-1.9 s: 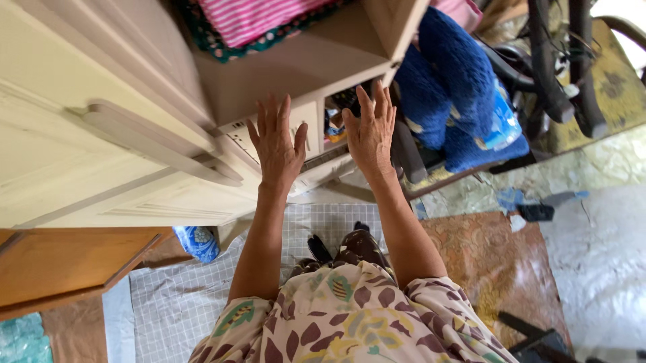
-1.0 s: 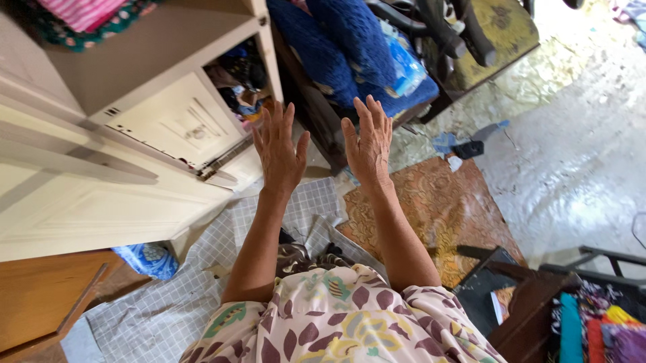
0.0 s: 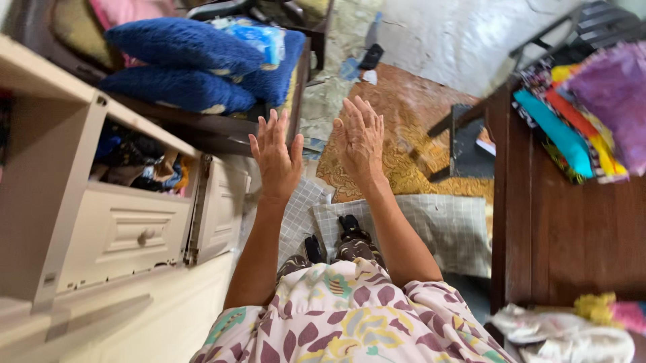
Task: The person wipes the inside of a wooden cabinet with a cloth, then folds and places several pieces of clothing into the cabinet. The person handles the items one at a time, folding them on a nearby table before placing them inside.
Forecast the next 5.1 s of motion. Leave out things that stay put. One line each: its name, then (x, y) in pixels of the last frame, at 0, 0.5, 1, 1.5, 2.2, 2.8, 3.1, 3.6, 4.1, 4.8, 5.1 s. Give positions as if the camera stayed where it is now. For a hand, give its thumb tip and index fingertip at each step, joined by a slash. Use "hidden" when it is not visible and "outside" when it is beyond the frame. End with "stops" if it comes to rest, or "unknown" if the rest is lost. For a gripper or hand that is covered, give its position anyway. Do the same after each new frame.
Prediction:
folded purple cloth with white flowers: (613, 99) (613, 99) (613, 99) (613, 99) (613, 99) (613, 99) (595, 63) (591, 61) (589, 56) (592, 57) (586, 61)
left hand: (300, 135)/(283, 111) (323, 122)/(313, 95) (377, 104)/(370, 80) (458, 85)/(455, 62) (504, 72)/(502, 55) (540, 65)/(541, 43) (536, 82)/(569, 41) (549, 56)/(556, 48) (545, 45)/(542, 44) (545, 42)/(537, 45) (549, 33)/(546, 37)
right hand: (337, 122)/(346, 100) (358, 114)/(371, 96) (422, 101)/(437, 88) (509, 88)/(523, 80) (582, 92)/(595, 92) (565, 90)/(596, 91) (549, 90)/(598, 84) (558, 102)/(592, 88) (568, 92)/(612, 111) (606, 87)/(609, 102) (590, 95)/(590, 105)

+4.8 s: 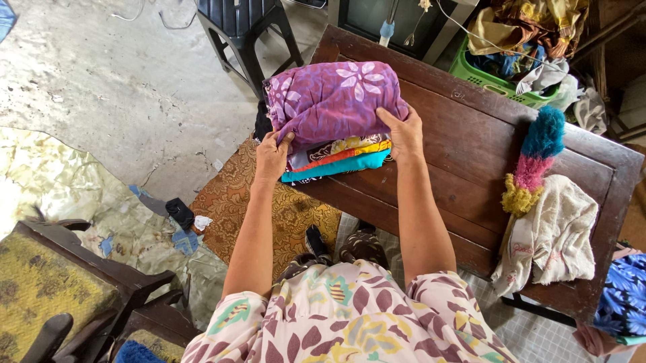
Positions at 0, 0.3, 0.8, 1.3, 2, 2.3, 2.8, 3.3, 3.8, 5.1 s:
folded purple cloth with white flowers: (335, 100) (338, 112) (335, 113) (338, 124) (347, 133) (345, 134) (348, 148) (353, 177) (345, 235) outside
left hand: (293, 132)/(289, 130) (286, 129)/(286, 122) (302, 122)/(284, 115) (304, 137)/(291, 136) (317, 146)/(306, 129) (314, 148)/(301, 128) (314, 153)/(297, 137) (315, 204)/(272, 183) (313, 268)/(287, 253) outside
right hand: (379, 108)/(392, 97) (382, 131)/(387, 118) (380, 109)/(387, 107) (384, 116)/(388, 121) (390, 121)/(409, 125) (384, 126)/(388, 120) (384, 141)/(394, 116) (383, 152)/(385, 124) (372, 199)/(367, 171) outside

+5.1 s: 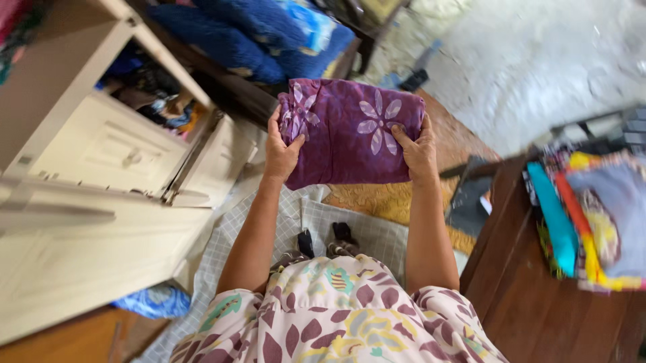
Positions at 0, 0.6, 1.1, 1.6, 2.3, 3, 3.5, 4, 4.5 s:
folded purple cloth with white flowers: (349, 132) (284, 158) (188, 184) (89, 161) (33, 93) (13, 73) (24, 76) (19, 69) (29, 84)
left hand: (304, 135)/(282, 104) (246, 179)/(209, 158) (162, 212)/(119, 200) (74, 199)/(16, 196) outside outside (64, 106)/(24, 96) (41, 97)/(0, 82) (72, 121)/(23, 99)
right hand: (392, 127)/(408, 108) (324, 130)/(328, 106) (233, 144)/(233, 116) (138, 114)/(131, 81) (73, 42)/(71, 7) (57, 29)/outside (80, 62)/(68, 38) (61, 50)/(51, 28) (89, 72)/(80, 47)

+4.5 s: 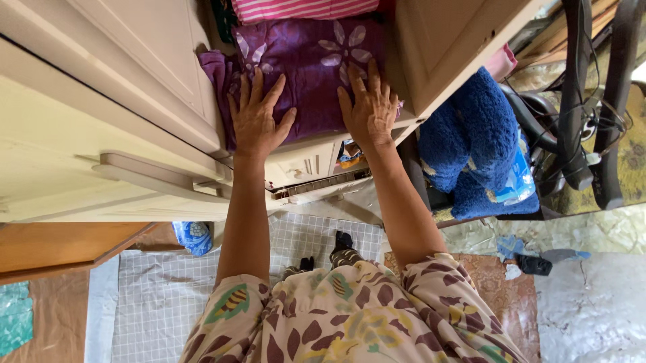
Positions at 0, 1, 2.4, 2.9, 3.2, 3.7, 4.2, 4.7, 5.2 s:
folded purple cloth with white flowers: (303, 79) (304, 102) hidden hidden hidden hidden hidden hidden hidden
left hand: (295, 111)/(283, 74) (306, 184)/(302, 155) outside outside outside outside outside outside outside
right hand: (342, 88)/(354, 65) (401, 204)/(416, 189) outside outside outside outside outside outside outside

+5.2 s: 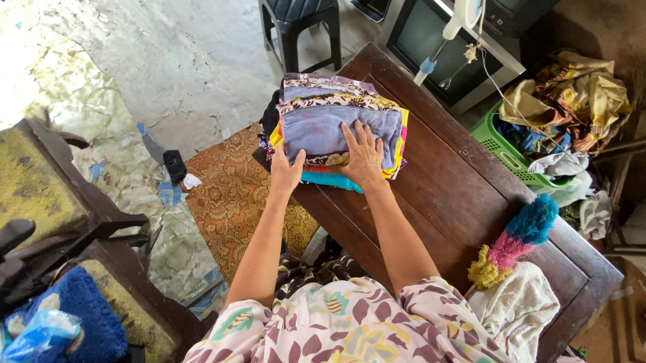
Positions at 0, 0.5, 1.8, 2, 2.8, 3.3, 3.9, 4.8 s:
folded grey-blue garment with patterned trim: (338, 121) (338, 120) (331, 119) (329, 120) (310, 125) (321, 128) (320, 136) (277, 171)
left hand: (305, 149)/(285, 136) (299, 130)/(289, 125) (292, 124)/(280, 83) (289, 130)/(274, 80) (286, 131)/(276, 106) (292, 134)/(278, 95) (287, 135)/(280, 98) (248, 191)/(222, 167)
right hand: (327, 173)/(344, 124) (334, 150)/(351, 125) (364, 143)/(388, 148) (355, 136)/(378, 142) (337, 137)/(350, 124) (351, 127)/(376, 119) (355, 127)/(367, 120) (315, 154)/(312, 141)

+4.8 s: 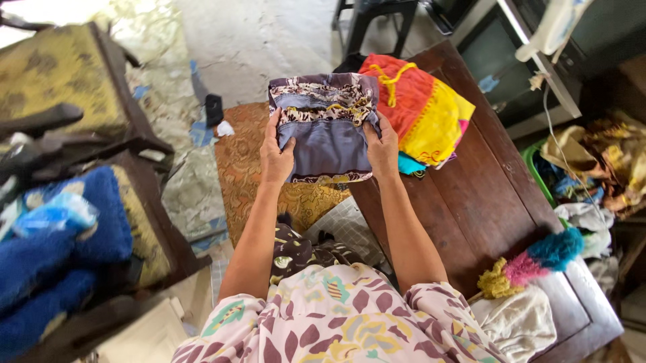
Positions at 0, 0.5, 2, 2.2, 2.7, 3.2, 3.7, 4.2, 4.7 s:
folded grey-blue garment with patterned trim: (324, 129) (266, 175) outside outside outside outside outside outside outside
left hand: (293, 139)/(278, 108) (236, 192)/(208, 170) outside outside outside outside outside outside outside
right hand: (365, 121)/(366, 108) (305, 152)/(303, 138) (105, 328)/(91, 322) outside outside outside outside outside outside

